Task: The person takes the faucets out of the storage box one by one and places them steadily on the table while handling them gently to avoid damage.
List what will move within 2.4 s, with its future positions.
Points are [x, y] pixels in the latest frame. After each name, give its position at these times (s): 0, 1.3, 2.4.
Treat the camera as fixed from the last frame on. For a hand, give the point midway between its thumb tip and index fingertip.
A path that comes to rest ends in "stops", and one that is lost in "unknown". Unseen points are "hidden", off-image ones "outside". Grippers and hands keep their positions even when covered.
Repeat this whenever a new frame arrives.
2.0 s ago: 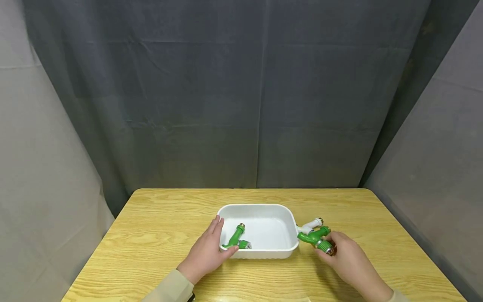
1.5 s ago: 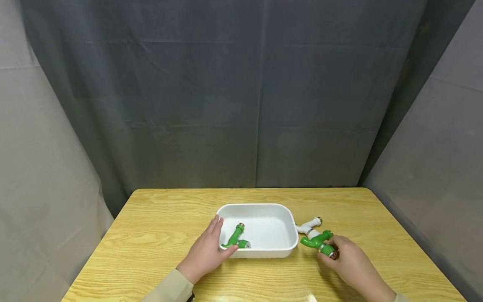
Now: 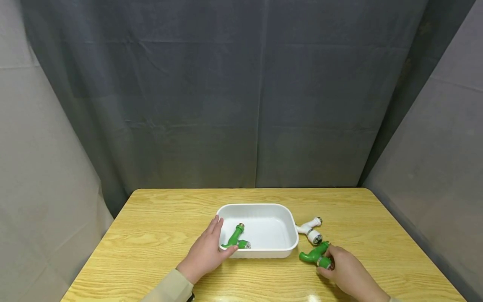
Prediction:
right hand: [325, 263] [322, 263] [326, 230]

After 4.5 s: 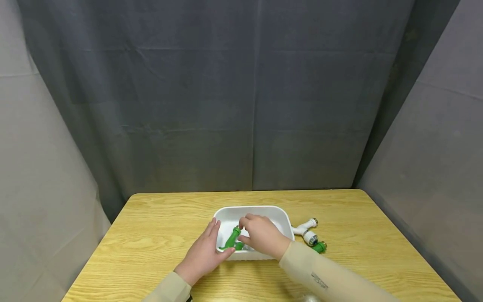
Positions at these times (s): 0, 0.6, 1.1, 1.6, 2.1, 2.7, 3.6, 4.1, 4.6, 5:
green faucet with chrome cap: [232, 240] [232, 240] [232, 239] [232, 239] [232, 239] [232, 238] [233, 236] [239, 233] [244, 227] [249, 224]
right hand: [247, 232] [244, 242] [246, 245] [247, 245] [246, 244] [246, 243] [247, 239] [250, 231] [254, 227] [259, 225]

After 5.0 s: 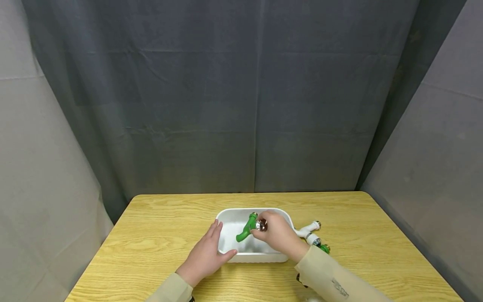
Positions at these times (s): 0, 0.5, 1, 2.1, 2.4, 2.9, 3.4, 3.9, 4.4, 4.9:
green faucet with chrome cap: [251, 226] [262, 222] [274, 224] [296, 232] [301, 237] [309, 246] [318, 255] [323, 262] [328, 270] hidden
right hand: [261, 227] [272, 224] [284, 225] [307, 233] [311, 238] [319, 246] [329, 254] [335, 264] [339, 271] unknown

